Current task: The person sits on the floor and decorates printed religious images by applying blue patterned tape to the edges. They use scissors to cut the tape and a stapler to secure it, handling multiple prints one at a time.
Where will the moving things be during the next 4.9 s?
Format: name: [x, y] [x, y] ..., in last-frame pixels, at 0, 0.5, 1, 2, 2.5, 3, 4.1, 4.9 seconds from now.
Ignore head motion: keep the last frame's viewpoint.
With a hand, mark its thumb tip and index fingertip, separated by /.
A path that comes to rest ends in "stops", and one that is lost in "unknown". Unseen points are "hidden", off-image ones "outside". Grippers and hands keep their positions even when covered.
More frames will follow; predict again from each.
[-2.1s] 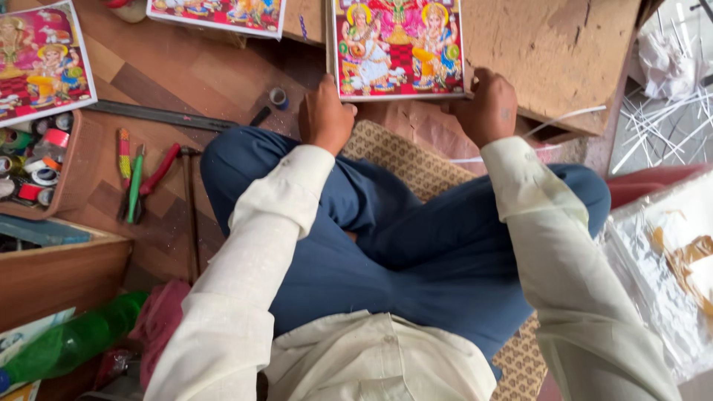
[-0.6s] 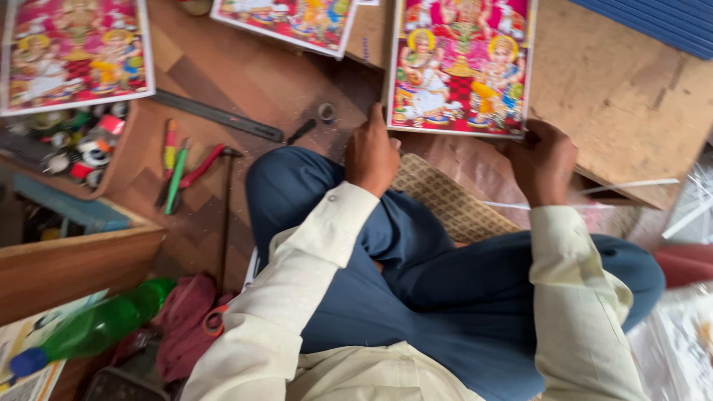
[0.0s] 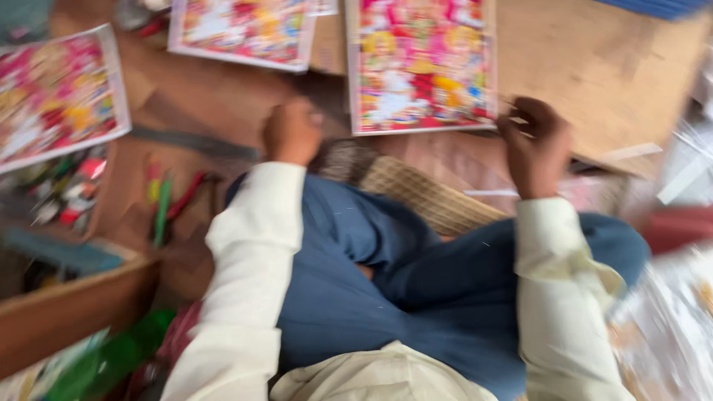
taped plastic bag of clear sheets: [666, 329] [666, 329] outside outside outside outside [710, 324] [710, 324]
clear plastic sheet: hidden hidden hidden hidden hidden hidden outside [432, 46]
right hand: [503, 116]/[517, 97] [660, 354]/[661, 353] outside/[619, 390] [678, 289]/[689, 287] outside outside outside [519, 91]/[515, 83]

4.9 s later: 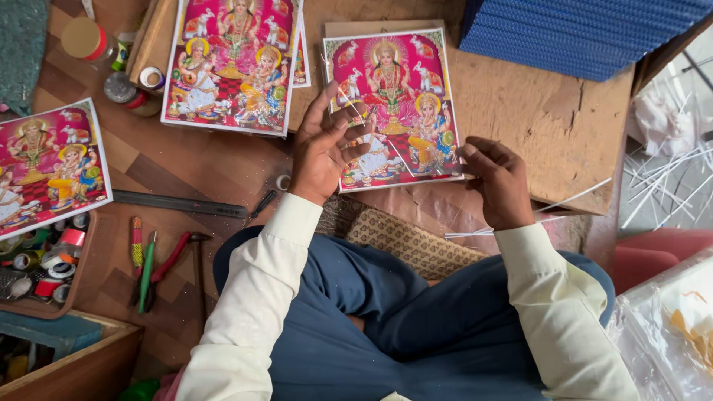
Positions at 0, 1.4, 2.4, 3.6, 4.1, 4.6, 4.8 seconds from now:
colorful religious print: [392, 108] [395, 129] [394, 119] [393, 121] [394, 124] [389, 113] [391, 115]
left hand: [341, 121]/[331, 84] [348, 196]/[342, 170] [349, 192]/[339, 173] [349, 194]/[342, 176] stops
right hand: [470, 152]/[466, 144] [446, 185]/[456, 152] [447, 184]/[456, 155] [442, 187]/[455, 160] [445, 177]/[470, 148] [454, 106]/[466, 72] [451, 107]/[460, 71]

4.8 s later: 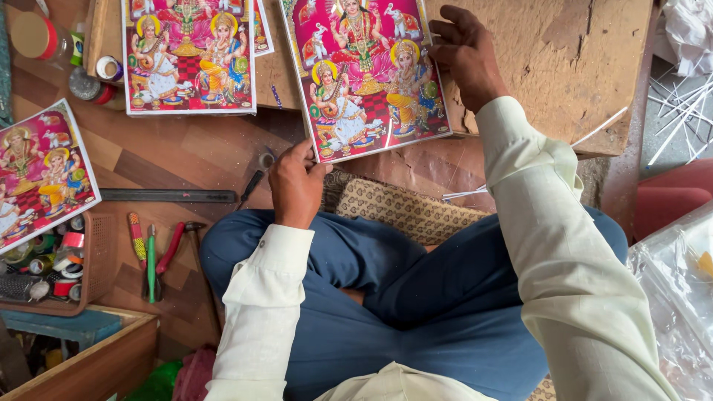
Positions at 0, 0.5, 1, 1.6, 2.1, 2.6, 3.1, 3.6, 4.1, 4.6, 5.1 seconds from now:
colorful religious print: [367, 69] [367, 68] [362, 75] [366, 87] [365, 88] [365, 90] [367, 99] stops
roll of blue dotted tape: [267, 159] [267, 159] [267, 159] [267, 159] [267, 159] [267, 159] [271, 159] [276, 160] [282, 160] [370, 201] [372, 197]
left hand: [329, 167]/[319, 139] [329, 164]/[319, 140] [331, 163]/[318, 143] [332, 161]/[320, 144] [331, 161]/[320, 144] [329, 159]/[321, 143] [317, 165]/[291, 138] [278, 170]/[274, 158] [288, 171]/[274, 161] [367, 217]/[362, 204] [381, 215]/[364, 202]
right hand: [432, 48]/[439, 4] [430, 49]/[437, 6] [437, 109]/[454, 69] [434, 143]/[441, 109] [431, 140]/[440, 110] [430, 140]/[439, 111] [431, 150]/[452, 118] [388, 202]/[397, 181] [372, 215]/[377, 187] [376, 217]/[372, 189] [386, 195]/[386, 192]

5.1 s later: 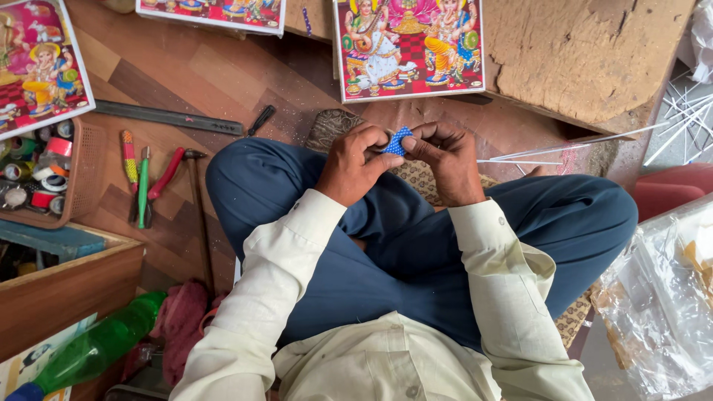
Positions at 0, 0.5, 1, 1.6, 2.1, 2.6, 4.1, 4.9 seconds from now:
roll of blue dotted tape: [394, 141] [397, 142] [330, 130] [323, 118] [324, 114] [326, 113] [329, 116] [335, 114]
left hand: [401, 161]/[385, 146] [403, 160]/[390, 151] [354, 136]/[328, 132] [345, 113]/[335, 102] [347, 107]/[337, 106] [347, 109]/[337, 103] [346, 99]/[341, 101] [348, 99]/[344, 101]
right hand: [408, 142]/[408, 139] [410, 138]/[414, 134] [470, 102]/[471, 110] [483, 98]/[479, 111] [486, 93]/[483, 108] [485, 92]/[481, 107] [488, 91]/[490, 88] [433, 128]/[467, 77]

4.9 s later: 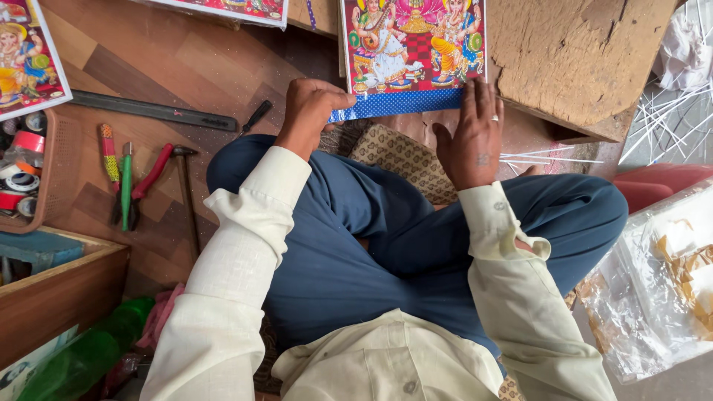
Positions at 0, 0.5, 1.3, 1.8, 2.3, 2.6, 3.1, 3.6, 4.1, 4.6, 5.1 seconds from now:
colorful religious print: [414, 36] [415, 43] [402, 71] [382, 66] [434, 74] [446, 68] [445, 59] [443, 59] [439, 35] stops
roll of blue dotted tape: [335, 111] [330, 111] [319, 115] [336, 127] [368, 120] [384, 116] stops
metal stapler: hidden hidden hidden hidden hidden [594, 226] [435, 150] [438, 157] [409, 220] stops
left hand: [351, 97]/[346, 99] [349, 98]/[345, 99] [340, 104]/[338, 99] [360, 107]/[355, 106] [377, 104]/[370, 96] [382, 103]/[388, 80] stops
right hand: [434, 128]/[471, 79] [468, 92]/[471, 84] [503, 101]/[490, 90] [523, 311]/[533, 301] [613, 300]/[608, 305] [528, 217]/[546, 215] [415, 133]/[421, 120] [413, 140]/[418, 128] [460, 136]/[461, 110] [469, 76]/[482, 47] [468, 75]/[481, 43]

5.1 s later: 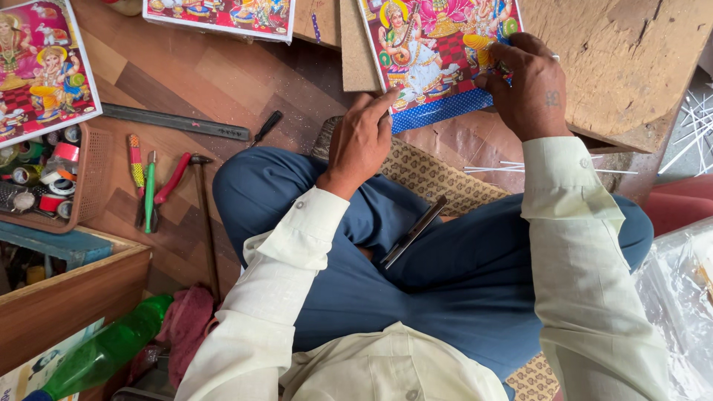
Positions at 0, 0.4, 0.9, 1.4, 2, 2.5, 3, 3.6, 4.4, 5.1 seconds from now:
colorful religious print: [442, 42] [444, 48] [454, 56] [464, 52] [452, 47] stops
roll of blue dotted tape: [393, 123] [393, 122] [392, 120] [392, 120] [392, 120] [392, 120] [392, 120] [392, 120] [394, 116] [375, 118]
orange-handled scissors: [229, 318] [229, 318] [229, 318] [229, 318] [229, 318] [229, 318] [209, 283] [414, 197] [435, 212] [429, 215]
left hand: [387, 116]/[395, 87] [404, 108]/[401, 88] [426, 90]/[430, 54] [424, 82]/[435, 40] [247, 161]/[234, 148] [213, 228]/[210, 226] [191, 241]/[174, 242] [410, 144]/[390, 137] [392, 137]/[382, 112] [392, 119]/[388, 109]
right hand: [479, 82]/[492, 49] [483, 83]/[493, 55] [474, 94]/[495, 59] [435, 173]/[443, 155] [416, 187]/[421, 174] [416, 195]/[424, 183] [351, 290]/[358, 262] [424, 250]/[440, 221] [442, 240]/[418, 221] [434, 240]/[410, 225]

